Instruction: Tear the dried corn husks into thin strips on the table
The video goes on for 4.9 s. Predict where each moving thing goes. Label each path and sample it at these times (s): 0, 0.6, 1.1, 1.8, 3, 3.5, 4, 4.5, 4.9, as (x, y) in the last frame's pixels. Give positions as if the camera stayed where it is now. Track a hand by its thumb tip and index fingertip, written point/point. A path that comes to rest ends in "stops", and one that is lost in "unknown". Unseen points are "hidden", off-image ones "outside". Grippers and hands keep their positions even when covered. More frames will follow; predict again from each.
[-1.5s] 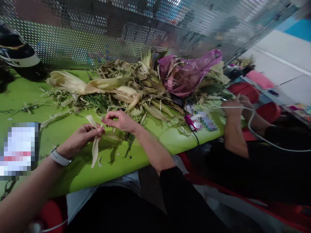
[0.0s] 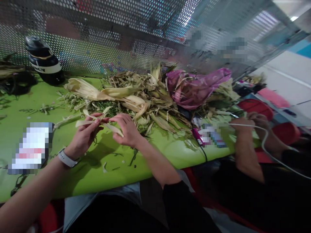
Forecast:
small pale corn husk piece: (99, 122) (100, 122) (103, 122) (104, 123) (105, 126) (104, 125) (106, 133) stops
left hand: (100, 121)/(101, 117) (106, 127)/(105, 116) (105, 126)/(108, 117) (102, 127)/(106, 119) (110, 131)/(109, 126) (110, 130)/(107, 131) (112, 137)/(113, 138) (115, 143)/(108, 148) (116, 144)/(115, 147)
right hand: (112, 132)/(109, 123) (109, 127)/(114, 132) (115, 119)/(118, 125) (110, 128)/(115, 134) (110, 130)/(111, 131) (112, 130)/(113, 129) (111, 120)/(111, 127) (105, 130)/(111, 124) (102, 132)/(100, 132)

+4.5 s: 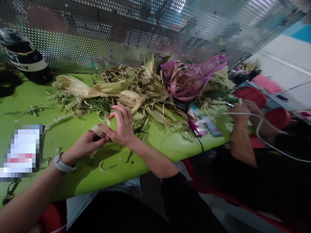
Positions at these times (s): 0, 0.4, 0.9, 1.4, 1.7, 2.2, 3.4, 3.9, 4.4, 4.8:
small pale corn husk piece: (101, 132) (99, 133) (90, 123) (89, 119) (96, 125) stops
left hand: (109, 141)/(103, 147) (111, 143)/(110, 146) (94, 121)/(96, 121) (95, 121)/(95, 123) (102, 128)/(100, 125) (101, 128)/(99, 119) (99, 128)/(98, 116) (100, 130)/(99, 117) (101, 128)/(100, 118) (102, 128)/(100, 120)
right hand: (97, 129)/(105, 122) (95, 132)/(93, 132) (107, 123)/(98, 115) (96, 138)/(97, 134) (105, 123)/(106, 124) (102, 125)/(105, 125) stops

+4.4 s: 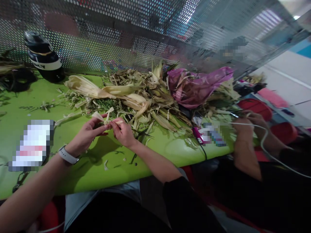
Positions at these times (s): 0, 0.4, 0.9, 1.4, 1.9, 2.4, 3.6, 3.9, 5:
small pale corn husk piece: (105, 121) (105, 121) (103, 119) (101, 118) (107, 120) (111, 122) (108, 119) (101, 115) (107, 120)
left hand: (110, 126)/(109, 117) (111, 127)/(108, 119) (107, 123)/(103, 122) (104, 122)/(101, 117) (107, 130)/(106, 128) (109, 131)/(108, 120) (110, 126)/(107, 123) (103, 118)/(99, 118) (108, 124)/(106, 123)
right hand: (111, 123)/(111, 124) (110, 124)/(110, 124) (108, 124)/(109, 122) (110, 129)/(108, 130) (109, 127)/(111, 126) (112, 125)/(117, 124) (111, 121)/(115, 120) (111, 121)/(115, 113) (114, 119)/(117, 112)

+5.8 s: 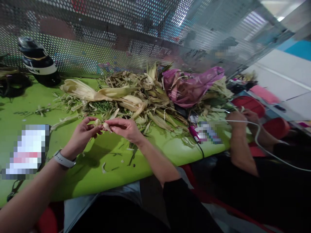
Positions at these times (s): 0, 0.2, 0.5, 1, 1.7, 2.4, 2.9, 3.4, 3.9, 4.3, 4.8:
small pale corn husk piece: (102, 125) (103, 126) (102, 126) (103, 127) (104, 127) (105, 130) (107, 133) (117, 149) (106, 128) (104, 129) (98, 124)
left hand: (104, 127)/(99, 123) (106, 128)/(100, 125) (108, 129)/(101, 125) (108, 130)/(101, 126) (109, 131)/(103, 127) (106, 136)/(106, 137) (108, 138)/(107, 140) (116, 153)/(112, 158) (107, 132)/(109, 128) (109, 132)/(110, 130) (104, 126)/(102, 134)
right hand: (110, 129)/(104, 124) (109, 127)/(105, 125) (107, 128)/(107, 128) (107, 133)/(108, 134) (106, 129)/(108, 124) (106, 130)/(107, 130) (108, 131)/(110, 132) (112, 122)/(113, 124) (113, 129)/(110, 125) (110, 125)/(112, 126) (107, 131)/(113, 132)

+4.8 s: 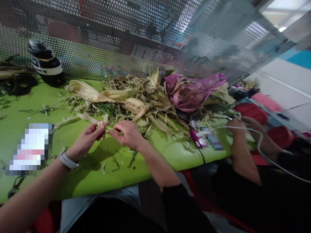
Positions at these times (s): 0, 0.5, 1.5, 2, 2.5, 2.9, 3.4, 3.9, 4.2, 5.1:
small pale corn husk piece: (101, 124) (98, 120) (98, 124) (99, 122) (105, 133) (107, 133) (114, 145) (108, 133) (109, 134) (98, 120)
left hand: (106, 126)/(104, 134) (101, 121)/(104, 124) (104, 126)/(104, 125) (104, 124)/(102, 128) (110, 130)/(108, 137) (111, 135)/(109, 142) (120, 149)/(119, 155) (111, 130)/(111, 139) (113, 132)/(106, 142) (101, 120)/(101, 122)
right hand: (110, 132)/(115, 132) (115, 124)/(119, 128) (112, 126)/(115, 123) (110, 133)/(114, 136) (110, 133)/(109, 131) (113, 131)/(117, 133) (106, 130)/(106, 133) (111, 130)/(118, 133) (113, 125)/(117, 128) (115, 122)/(116, 125)

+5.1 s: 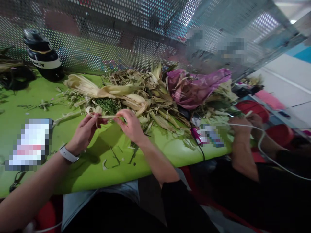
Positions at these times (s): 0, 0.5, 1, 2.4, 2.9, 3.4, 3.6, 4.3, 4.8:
small pale corn husk piece: (98, 116) (95, 115) (100, 117) (101, 120) (110, 134) (108, 130) stops
left hand: (101, 116)/(101, 118) (100, 117)/(100, 115) (105, 121)/(104, 118) (106, 125)/(105, 125) (112, 134)/(113, 137) (112, 131)/(113, 135) (109, 125)/(108, 131) (109, 127)/(111, 128) (110, 129)/(110, 128)
right hand: (115, 118)/(117, 122) (102, 132)/(108, 129) (104, 131)/(105, 132) (106, 128)/(111, 127) (113, 119)/(113, 125) (115, 115)/(113, 117) (111, 123)/(114, 129) (115, 121)/(118, 126) (117, 118)/(119, 119)

